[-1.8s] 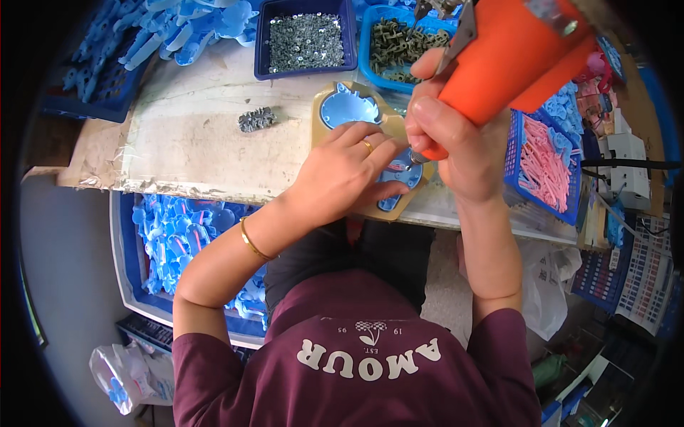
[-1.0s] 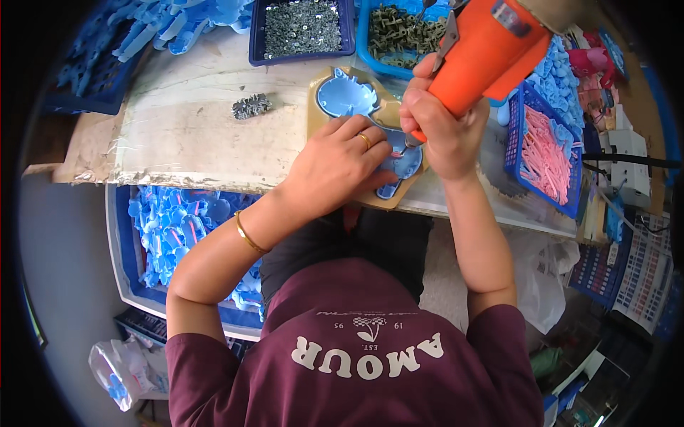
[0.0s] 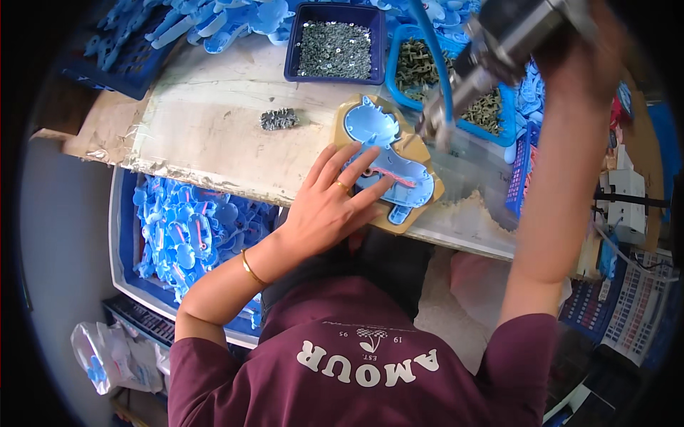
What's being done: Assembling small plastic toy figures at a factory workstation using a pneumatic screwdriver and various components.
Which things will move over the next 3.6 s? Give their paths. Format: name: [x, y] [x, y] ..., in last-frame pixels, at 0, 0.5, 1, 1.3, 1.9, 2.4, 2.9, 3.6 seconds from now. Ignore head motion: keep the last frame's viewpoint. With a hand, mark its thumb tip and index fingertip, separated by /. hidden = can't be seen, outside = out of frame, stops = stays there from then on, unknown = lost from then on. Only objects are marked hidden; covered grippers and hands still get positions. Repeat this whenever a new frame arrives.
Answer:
black and silver pneumatic screwdriver: [513, 37] [469, 95] [458, 81] [505, 31] outside stops
small blue toy rear leg: hidden hidden hidden hidden hidden [499, 198] [471, 184] [425, 191]
left hand: [371, 208]/[389, 179] [378, 208]/[381, 180] [372, 206]/[382, 175] [356, 203]/[362, 191] [173, 233]/[164, 198] [414, 229]/[443, 198] [379, 218]/[400, 194] [377, 229]/[396, 211]

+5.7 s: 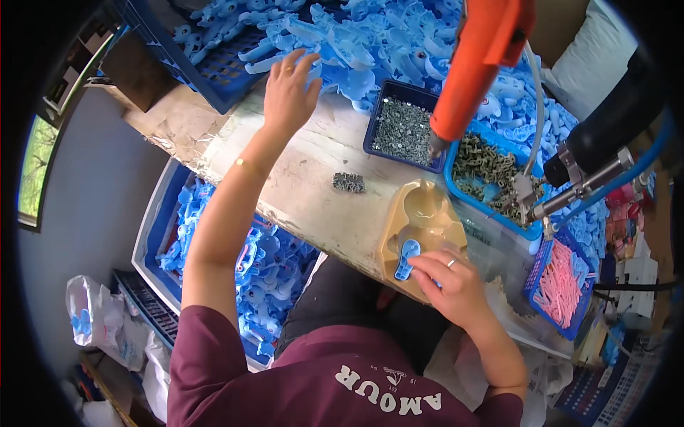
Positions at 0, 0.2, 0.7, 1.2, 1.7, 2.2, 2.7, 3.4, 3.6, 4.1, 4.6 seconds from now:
blue toy body shell: hidden hidden [281, 94] [431, 220] [425, 239] [422, 240] [423, 239] [420, 238] [418, 233] stops
small olive plastic crank: hidden hidden hidden hidden hidden hidden hidden [485, 198] [455, 238] [434, 245] [429, 247]
left hand: [319, 80]/[316, 62] [328, 66]/[327, 54] [210, 90]/[238, 71] [398, 239]/[389, 181] [418, 275]/[441, 237] [421, 276]/[444, 239] [425, 276]/[446, 242] [437, 266]/[453, 228] [447, 248]/[451, 231] [430, 247]/[436, 239] [426, 245]/[428, 243]
right hand: [418, 272]/[413, 261] [413, 276]/[409, 268] [407, 260]/[418, 226] [446, 267]/[446, 241] [441, 283]/[457, 247] [440, 282]/[456, 247] [439, 279]/[453, 250] [487, 201]/[482, 199] [467, 249]/[465, 239] [559, 293]/[564, 294] [571, 286]/[576, 288]

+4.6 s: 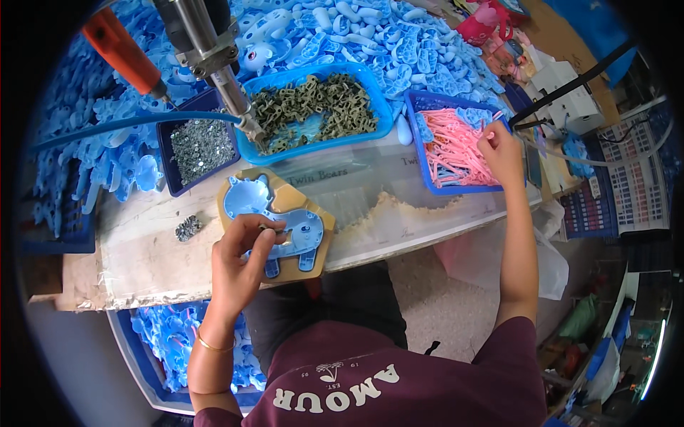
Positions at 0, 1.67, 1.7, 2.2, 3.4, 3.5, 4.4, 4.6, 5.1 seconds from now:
orange electric screwdriver: [121, 50] [121, 50] [121, 50] [121, 50] [121, 50] [121, 50] [248, 33] [247, 36] [260, 55]
pink plastic link rod: [484, 130] [272, 238] [272, 238] hidden [283, 231] [284, 231] [296, 228] stops
left hand: [267, 232]/[271, 227] [220, 214]/[226, 205] [217, 216]/[223, 205] [266, 255]/[262, 241] [273, 260]/[267, 243] [272, 259]/[267, 243] [215, 150]/[216, 147] [219, 147]/[218, 146] [265, 211]/[254, 206]
right hand: [480, 139]/[488, 137] [283, 237]/[282, 231] [281, 239]/[280, 232] [283, 234]/[283, 231] [303, 234]/[299, 220] [246, 228]/[232, 187] [200, 122]/[199, 77] [206, 122]/[200, 80] [198, 150]/[180, 120]

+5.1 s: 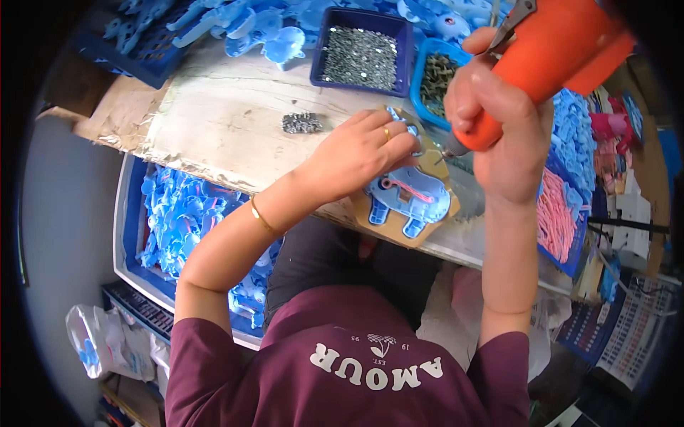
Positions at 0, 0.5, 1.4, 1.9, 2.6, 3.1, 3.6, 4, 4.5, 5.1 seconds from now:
orange electric screwdriver: [540, 59] [543, 93] [518, 120] [503, 94] hidden hidden outside stops
black and silver pneumatic screwdriver: hidden hidden hidden hidden [539, 68] [479, 124] [549, 58] [455, 21] stops
blue toy body shell: [406, 179] [406, 179] [405, 177] [406, 177] [407, 176] [406, 180] [405, 176] [226, 220] hidden hidden
small blue toy rear leg: hidden hidden hidden hidden hidden hidden hidden hidden [553, 134] [459, 210]
pink plastic link rod: [408, 189] [408, 189] [408, 189] [408, 189] [408, 189] [408, 189] [408, 189] [233, 237] hidden hidden
left hand: [407, 160]/[403, 150] [426, 194]/[424, 178] [410, 214]/[413, 192] [405, 215]/[415, 197] [393, 226]/[410, 203] [393, 222]/[406, 199] [385, 218]/[397, 203] [207, 264]/[210, 243] [354, 237]/[382, 208] [405, 241]/[437, 232]
right hand: [488, 82]/[467, 37] [490, 111]/[470, 71] [457, 146]/[461, 124] [500, 108]/[484, 69] unknown

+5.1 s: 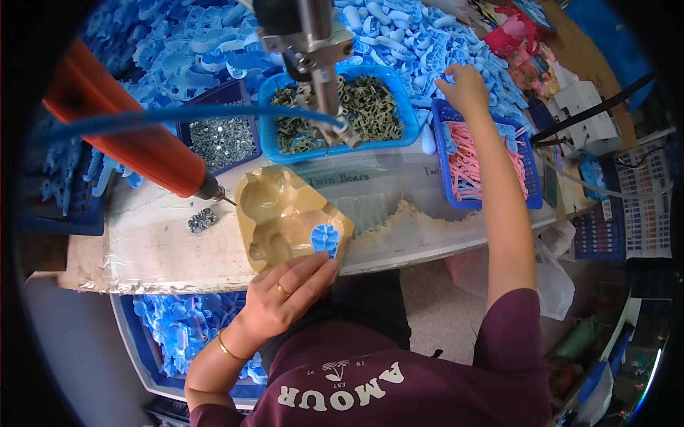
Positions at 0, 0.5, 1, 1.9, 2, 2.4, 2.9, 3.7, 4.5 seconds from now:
blue toy body shell: hidden hidden hidden [184, 235] [219, 228] [283, 218] [291, 226] [291, 221] [292, 221]
small blue toy rear leg: [324, 240] [319, 242] [319, 265] stops
small blue toy front leg: hidden [403, 81] [285, 252] [275, 274] stops
left hand: [319, 278]/[333, 262] [324, 278]/[331, 260] [264, 278]/[270, 269] [236, 263]/[232, 256] [276, 278]/[278, 266] [288, 264]/[247, 217] [305, 260]/[281, 209] [312, 253]/[303, 214] [314, 251]/[303, 214]
right hand: [435, 81]/[447, 73] [405, 75]/[406, 64] [286, 243]/[284, 228] [255, 227]/[250, 216] [259, 242]/[254, 221] [317, 213]/[319, 201] [336, 255]/[323, 210] [342, 221]/[335, 200] [363, 110]/[360, 108]

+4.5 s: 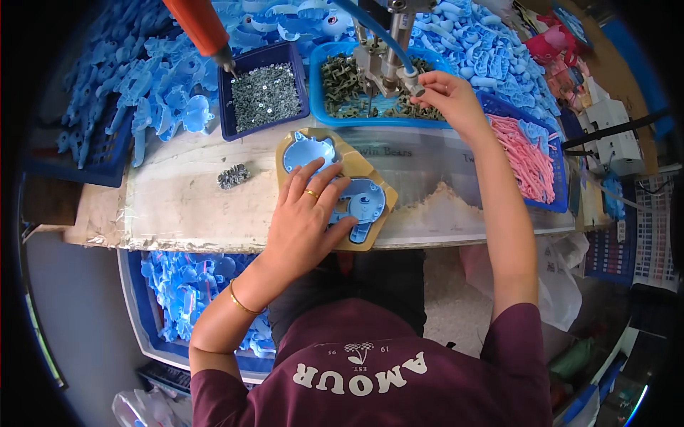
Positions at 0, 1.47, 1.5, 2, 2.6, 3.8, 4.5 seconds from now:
small olive plastic crank: [419, 93] hidden hidden [347, 192] [351, 195] [338, 198] [318, 201]
pink plastic link rod: hidden hidden hidden [430, 176] [367, 193] [351, 195] [325, 204]
left hand: [351, 221]/[346, 181] [346, 199]/[349, 189] [345, 198]/[347, 188] [339, 182]/[342, 186] [344, 185]/[345, 191] [292, 183]/[293, 177] [302, 205]/[306, 194]
right hand: [413, 90]/[411, 89] [517, 161]/[513, 148] [518, 162]/[514, 149] [438, 182]/[436, 176] [371, 197]/[371, 193] [349, 201]/[355, 197] [332, 205]/[337, 200]

